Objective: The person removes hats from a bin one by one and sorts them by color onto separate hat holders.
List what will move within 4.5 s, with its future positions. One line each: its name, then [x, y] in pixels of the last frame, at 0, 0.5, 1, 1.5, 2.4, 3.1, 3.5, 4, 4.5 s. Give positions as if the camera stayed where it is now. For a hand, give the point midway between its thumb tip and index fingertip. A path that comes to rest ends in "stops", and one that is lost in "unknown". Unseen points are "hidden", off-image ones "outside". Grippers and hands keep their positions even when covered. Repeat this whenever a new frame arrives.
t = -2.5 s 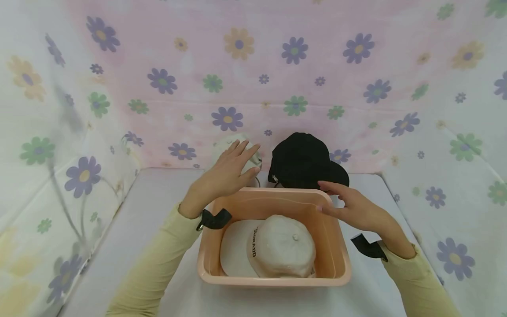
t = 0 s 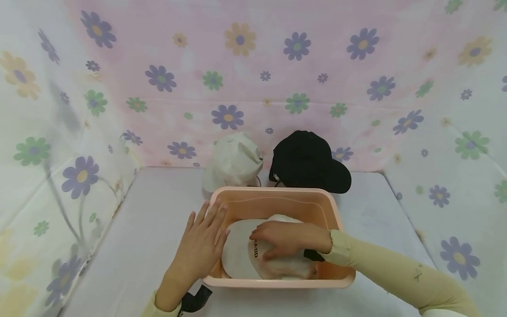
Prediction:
white baseball cap with lettering: [272, 260] [270, 255] [273, 251] [275, 249] [278, 247] [277, 246] [278, 246] [278, 245] [282, 237]
right hand: [252, 250] [259, 247] [277, 240] [281, 240] [261, 216] [253, 224] [272, 233] [274, 227] [272, 210]

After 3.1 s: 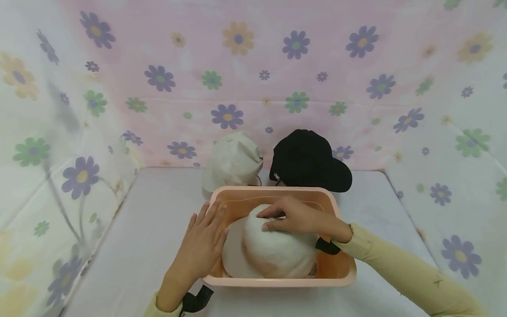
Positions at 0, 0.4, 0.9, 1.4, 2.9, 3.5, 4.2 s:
white baseball cap with lettering: [274, 246] [276, 246] [276, 245] [278, 236] [293, 180] [285, 160] [253, 123]
right hand: [253, 224] [272, 233] [274, 227] [272, 209] [298, 147] [288, 122] [257, 89]

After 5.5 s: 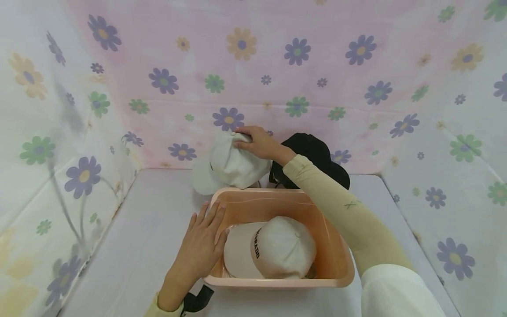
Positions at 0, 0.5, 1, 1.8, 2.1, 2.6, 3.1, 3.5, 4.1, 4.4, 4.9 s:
left hand: [222, 218] [222, 218] [211, 211] [189, 187] [193, 184] [193, 180] [191, 175] [193, 175] [202, 184] [200, 186] [200, 192]
right hand: [227, 139] [228, 143] [238, 136] [254, 154] [255, 154] [250, 147] [244, 147] [246, 150] [250, 160] stops

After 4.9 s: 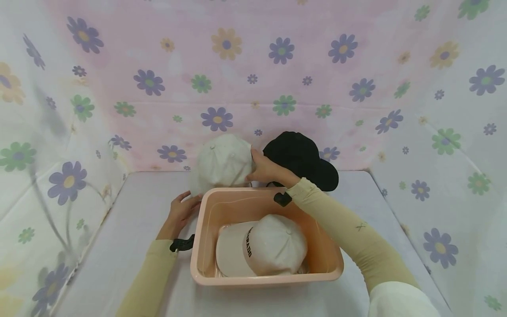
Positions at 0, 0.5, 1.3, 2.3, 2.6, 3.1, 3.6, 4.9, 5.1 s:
white baseball cap with lettering: [266, 247] [266, 247] [266, 247] [266, 247] [266, 247] [266, 247] [273, 255] [275, 250] [276, 248]
left hand: [190, 193] [182, 193] [193, 171] [267, 198] [279, 210] [286, 222] [285, 234] [285, 226] [286, 223]
right hand: [241, 161] [248, 156] [289, 195] [307, 228] stops

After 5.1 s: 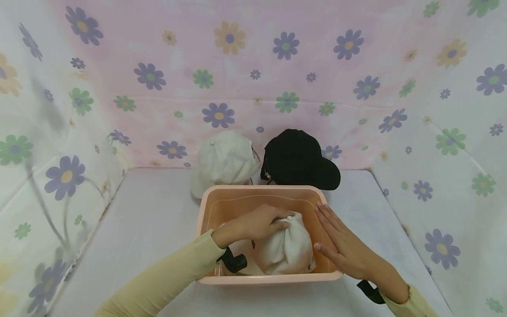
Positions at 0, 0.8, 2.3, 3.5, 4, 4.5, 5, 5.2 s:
white baseball cap with lettering: [277, 247] [280, 245] [270, 228] [234, 161] [229, 148] [225, 150] [228, 155] [229, 157]
left hand: [288, 221] [288, 214] [268, 185] [222, 118] [209, 101] [211, 108] [215, 121] [216, 128]

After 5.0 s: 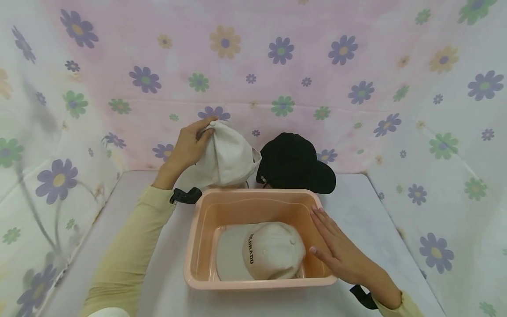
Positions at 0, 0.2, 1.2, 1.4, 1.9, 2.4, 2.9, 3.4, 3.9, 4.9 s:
white baseball cap with lettering: [223, 158] [224, 160] [224, 161] [223, 161] [223, 161] [217, 162] [216, 162] [213, 153] [211, 145] [218, 163]
left hand: [211, 124] [211, 131] [207, 141] [201, 141] [174, 161] [172, 184] [170, 181] [167, 170] [165, 160] [182, 182]
right hand: [305, 230] [305, 230] [305, 230] [304, 230] [275, 191] [245, 151] [241, 152] [240, 144] [237, 128] [232, 153]

